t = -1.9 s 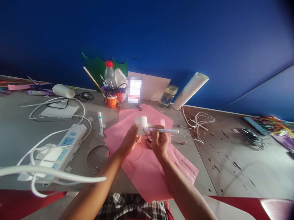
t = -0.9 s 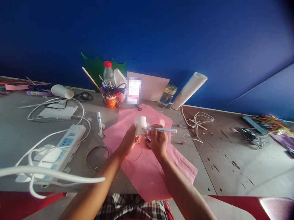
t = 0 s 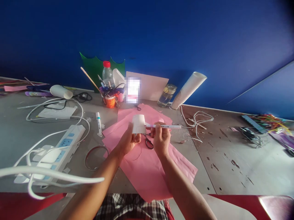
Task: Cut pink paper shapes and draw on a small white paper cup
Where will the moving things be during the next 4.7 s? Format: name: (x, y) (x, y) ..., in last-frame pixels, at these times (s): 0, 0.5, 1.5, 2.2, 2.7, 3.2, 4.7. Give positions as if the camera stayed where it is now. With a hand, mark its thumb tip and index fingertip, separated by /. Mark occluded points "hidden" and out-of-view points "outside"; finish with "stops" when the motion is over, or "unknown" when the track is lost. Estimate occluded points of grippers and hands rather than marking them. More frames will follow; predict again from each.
white marker with purple band: (164, 126) (163, 126) (160, 130) (159, 131) (158, 131) (158, 131) (156, 123)
right hand: (158, 123)/(154, 126) (158, 123)/(154, 126) (153, 127)/(149, 128) (152, 129)/(148, 129) unknown

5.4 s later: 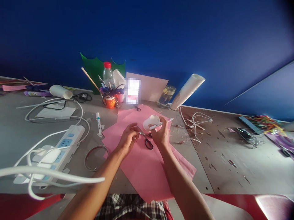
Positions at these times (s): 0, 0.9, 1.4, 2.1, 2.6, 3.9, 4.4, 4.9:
small white paper cup: (151, 123) (146, 121) (140, 126) stops
white marker with purple band: (160, 124) (156, 123) (148, 126) (145, 148) (142, 145) (139, 145) (155, 134) (164, 122)
left hand: (138, 135)/(137, 124) (130, 123)/(126, 121) (125, 126)/(119, 120) (126, 121)/(124, 120) (127, 121)/(127, 122) (131, 125)/(130, 128) (118, 120)/(120, 118) (113, 127)/(108, 120)
right hand: (152, 125)/(158, 118) (149, 125)/(153, 116) (142, 130)/(143, 120) (140, 148)/(129, 140) (136, 142)/(128, 136) (134, 141)/(126, 140) (150, 131)/(146, 126) (161, 127)/(165, 120)

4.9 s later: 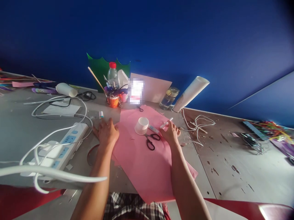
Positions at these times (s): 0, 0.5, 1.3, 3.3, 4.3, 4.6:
white marker with purple band: (166, 123) (169, 126) (176, 131) stops
white marker with blue band: (102, 119) (112, 114) (150, 132) (148, 135) (144, 138) (140, 135)
left hand: (116, 126)/(111, 119) (111, 122)/(112, 114) (154, 135)/(151, 140) (154, 135)/(150, 139) (143, 130)/(145, 134) (137, 125)/(139, 127)
right hand: (163, 129)/(167, 121) (167, 124)/(170, 118) (149, 127)/(148, 133) (150, 127)/(145, 132) (175, 118)/(169, 119) (158, 127)/(154, 122)

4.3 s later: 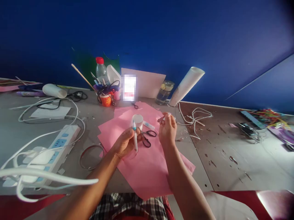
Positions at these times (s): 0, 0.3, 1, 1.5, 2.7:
small white paper cup: (137, 122) (137, 122) (137, 122) (137, 123) (127, 124)
white marker with blue band: (136, 137) (133, 134) (156, 121) (149, 123) (151, 132)
left hand: (134, 129)/(138, 133) (129, 124)/(132, 125) (126, 123)/(124, 119) (136, 130)/(135, 121) (122, 117)/(130, 120)
right hand: (169, 113)/(163, 115) (151, 124)/(148, 119) (151, 123)/(149, 119) (142, 127)/(143, 120) (146, 127)/(145, 130)

